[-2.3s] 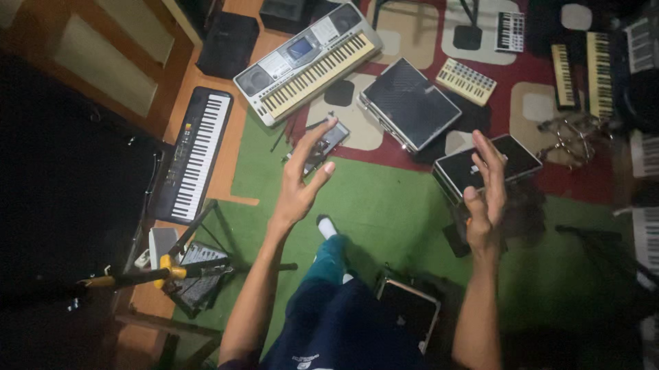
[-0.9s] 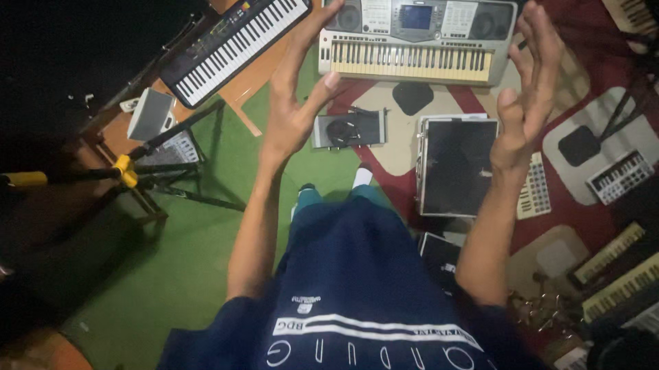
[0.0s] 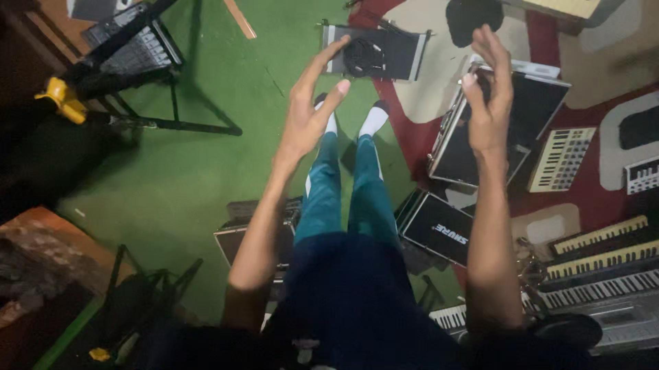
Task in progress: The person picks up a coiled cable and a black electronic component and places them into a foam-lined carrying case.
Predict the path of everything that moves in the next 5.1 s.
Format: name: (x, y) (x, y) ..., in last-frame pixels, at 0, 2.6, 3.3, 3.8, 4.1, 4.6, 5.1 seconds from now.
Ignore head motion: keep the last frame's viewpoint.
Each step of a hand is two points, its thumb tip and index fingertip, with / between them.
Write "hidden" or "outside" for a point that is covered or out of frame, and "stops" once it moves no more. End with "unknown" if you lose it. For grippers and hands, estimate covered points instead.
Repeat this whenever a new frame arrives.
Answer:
coiled black cable with silver connectors: (366, 58) (367, 67) (377, 61) (404, 94) (404, 122) (106, 258) outside
left hand: (346, 86)/(340, 41) (360, 63)/(356, 66) (343, 79)/(342, 78) (315, 140)/(318, 137) (285, 185)/(289, 177) (44, 343)/outside outside

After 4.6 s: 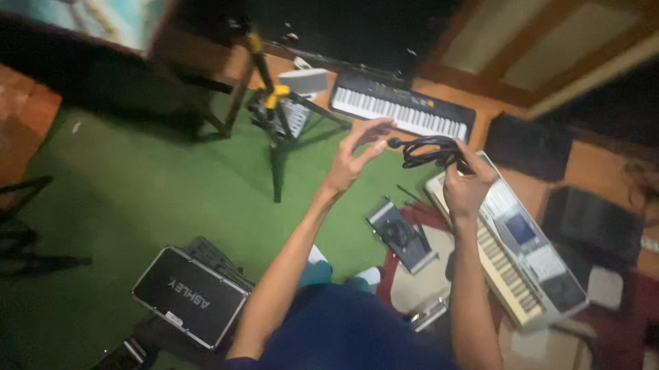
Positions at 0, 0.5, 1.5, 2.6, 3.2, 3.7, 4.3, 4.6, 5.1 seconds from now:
coiled black cable with silver connectors: (429, 152) (208, 82) outside outside outside outside outside outside outside
left hand: (383, 147)/(389, 124) (196, 119)/(169, 75) outside outside outside outside outside outside outside
right hand: (450, 155)/(455, 138) (243, 75)/(236, 50) outside outside outside outside outside outside outside

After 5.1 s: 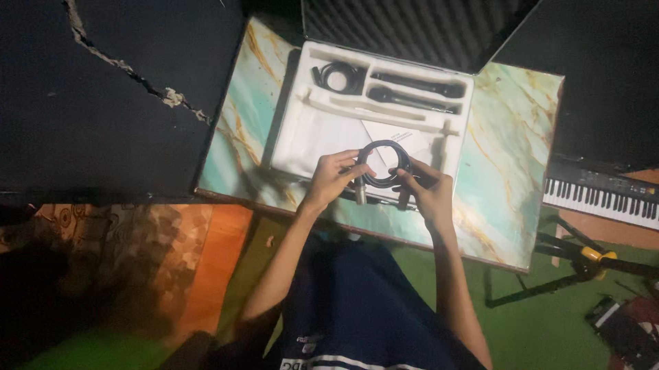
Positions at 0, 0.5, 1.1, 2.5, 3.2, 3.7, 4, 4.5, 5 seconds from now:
coiled black cable with silver connectors: (383, 164) (368, 145) (367, 152) (362, 153) (362, 149) (363, 143) (362, 142) (354, 125) (351, 109)
left hand: (368, 167)/(371, 154) (357, 149)/(357, 141) (358, 152)/(356, 148) (355, 155)/(352, 140) (354, 153)/(355, 145) (354, 148)/(354, 139) (356, 147)/(354, 138) (349, 134)/(346, 125) (340, 121)/(335, 112)
right hand: (399, 171)/(400, 159) (381, 149)/(381, 144) (376, 154)/(380, 154) (371, 162)/(379, 153) (371, 157)/(370, 156) (361, 151)/(365, 146) (361, 148)/(361, 148) (359, 131)/(357, 134) (358, 113)/(357, 117)

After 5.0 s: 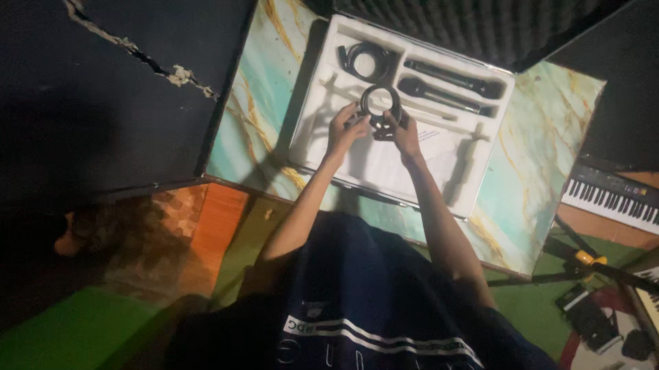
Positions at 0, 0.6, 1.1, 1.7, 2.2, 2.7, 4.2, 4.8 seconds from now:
coiled black cable with silver connectors: (380, 106) (364, 59) (361, 58) (367, 58) (367, 58) (367, 58) hidden hidden
left hand: (367, 119)/(361, 107) (355, 128)/(354, 121) (358, 125)/(359, 118) (356, 118)/(359, 111) (373, 115)/(378, 102) (398, 181)/(410, 164) outside outside
right hand: (387, 112)/(384, 114) (370, 57)/(365, 58) (368, 57)/(378, 42) (387, 55)/(390, 41) (475, 88)/(456, 71) (542, 218)/(516, 173) outside outside

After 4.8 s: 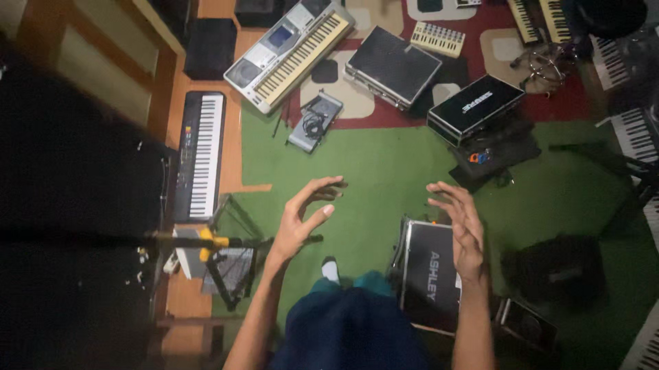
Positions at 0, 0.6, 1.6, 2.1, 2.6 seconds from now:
left hand: (332, 211)/(337, 181) (347, 71)/(347, 50) outside outside outside
right hand: (456, 228)/(442, 184) (443, 56)/(426, 40) outside outside outside

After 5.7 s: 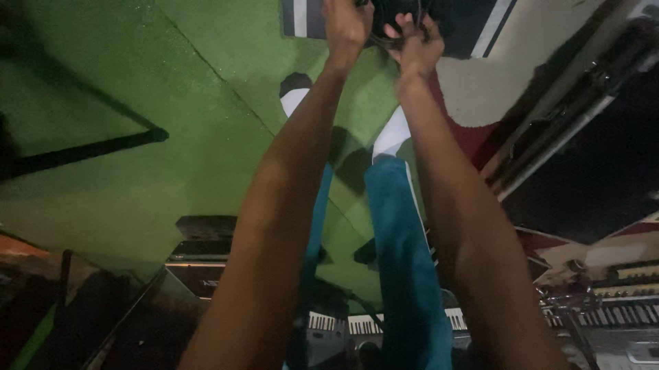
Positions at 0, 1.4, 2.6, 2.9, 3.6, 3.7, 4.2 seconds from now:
coiled black cable: (393, 21) hidden outside outside outside outside outside
left hand: (367, 3)/outside outside outside outside outside outside outside

